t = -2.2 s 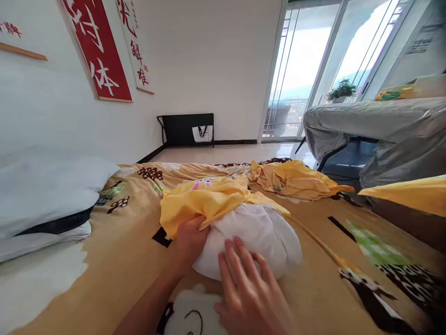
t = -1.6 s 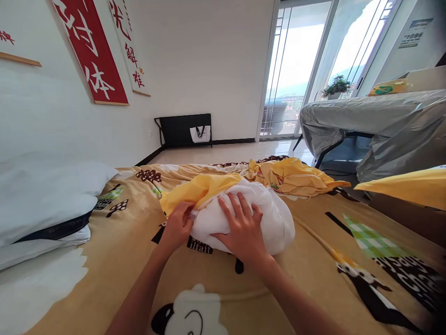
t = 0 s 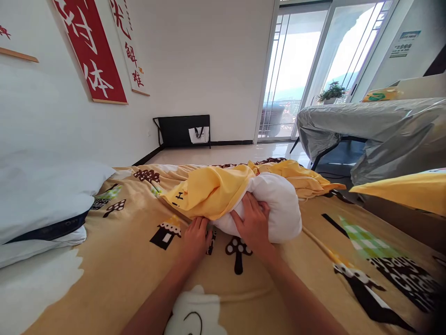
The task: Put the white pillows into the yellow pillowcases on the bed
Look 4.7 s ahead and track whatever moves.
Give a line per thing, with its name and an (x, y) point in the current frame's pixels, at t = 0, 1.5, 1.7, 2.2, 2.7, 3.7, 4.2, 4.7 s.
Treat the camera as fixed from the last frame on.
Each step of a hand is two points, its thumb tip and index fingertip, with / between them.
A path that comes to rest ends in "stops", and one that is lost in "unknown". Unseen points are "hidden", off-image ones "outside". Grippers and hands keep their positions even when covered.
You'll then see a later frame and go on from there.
white pillow: (268, 207) (260, 246) (260, 262) (258, 256) (248, 263) (224, 276) (220, 275) (216, 274)
yellow pillowcase with "Hi" print: (213, 191) (212, 201) (211, 203) (206, 212) (211, 207) (212, 209) (207, 217) (204, 219)
left hand: (209, 227)/(211, 224) (221, 233)/(221, 234) (221, 237)/(219, 232) (219, 244)/(227, 244) (211, 224)/(213, 222) (209, 246)/(221, 230) (202, 217)/(198, 205) (146, 213)/(146, 214)
right hand: (235, 208)/(239, 194) (242, 224)/(249, 223) (231, 250)/(235, 238) (220, 253)/(208, 245) (219, 250)/(215, 229) (175, 331)/outside unknown

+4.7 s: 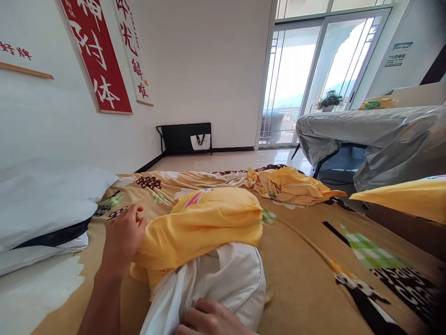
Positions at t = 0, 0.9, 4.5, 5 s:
white pillow: (213, 281) (212, 282) hidden (192, 256)
yellow pillowcase with "Hi" print: (202, 226) (203, 217) hidden (217, 216)
left hand: (146, 219)/(146, 220) (204, 237)/(198, 246) unknown
right hand: outside (220, 253)/(210, 247) unknown

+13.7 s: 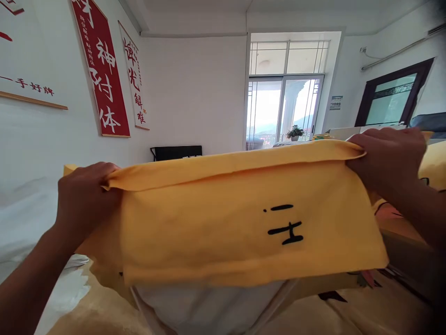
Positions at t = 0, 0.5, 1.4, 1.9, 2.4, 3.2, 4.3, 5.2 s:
white pillow: (209, 307) (197, 280) (205, 222) (204, 208) (207, 221) (210, 232) hidden (216, 230)
yellow pillowcase with "Hi" print: (230, 233) (214, 227) (220, 247) (215, 238) (221, 259) (226, 277) (216, 250) (225, 278)
right hand: (335, 162)/(336, 163) (307, 158)/(306, 161) unknown

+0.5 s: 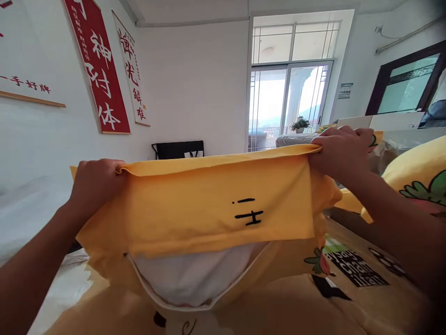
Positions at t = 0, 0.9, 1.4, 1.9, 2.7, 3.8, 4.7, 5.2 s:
white pillow: (195, 276) (205, 218) (203, 204) (206, 217) (209, 229) hidden (215, 226) (213, 222)
yellow pillowcase with "Hi" print: (213, 223) (220, 243) (215, 234) (221, 255) (225, 274) (214, 247) (224, 274) (222, 267)

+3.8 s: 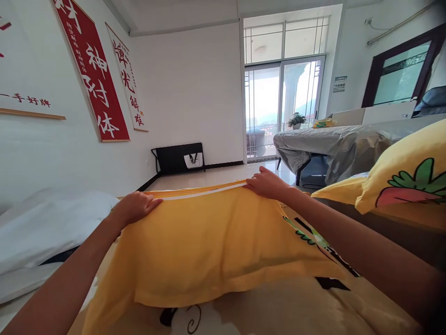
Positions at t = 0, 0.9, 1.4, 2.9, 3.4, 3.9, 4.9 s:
white pillow: hidden (214, 227) (213, 223) hidden hidden (231, 315) (226, 306)
yellow pillowcase with "Hi" print: (213, 247) (225, 272) (223, 266) hidden hidden (213, 246) (227, 249)
left hand: (160, 200)/(147, 211) (162, 225)/(163, 227) (163, 243)/(159, 250) unknown
right hand: (244, 185)/(253, 187) (257, 215)/(256, 217) unknown

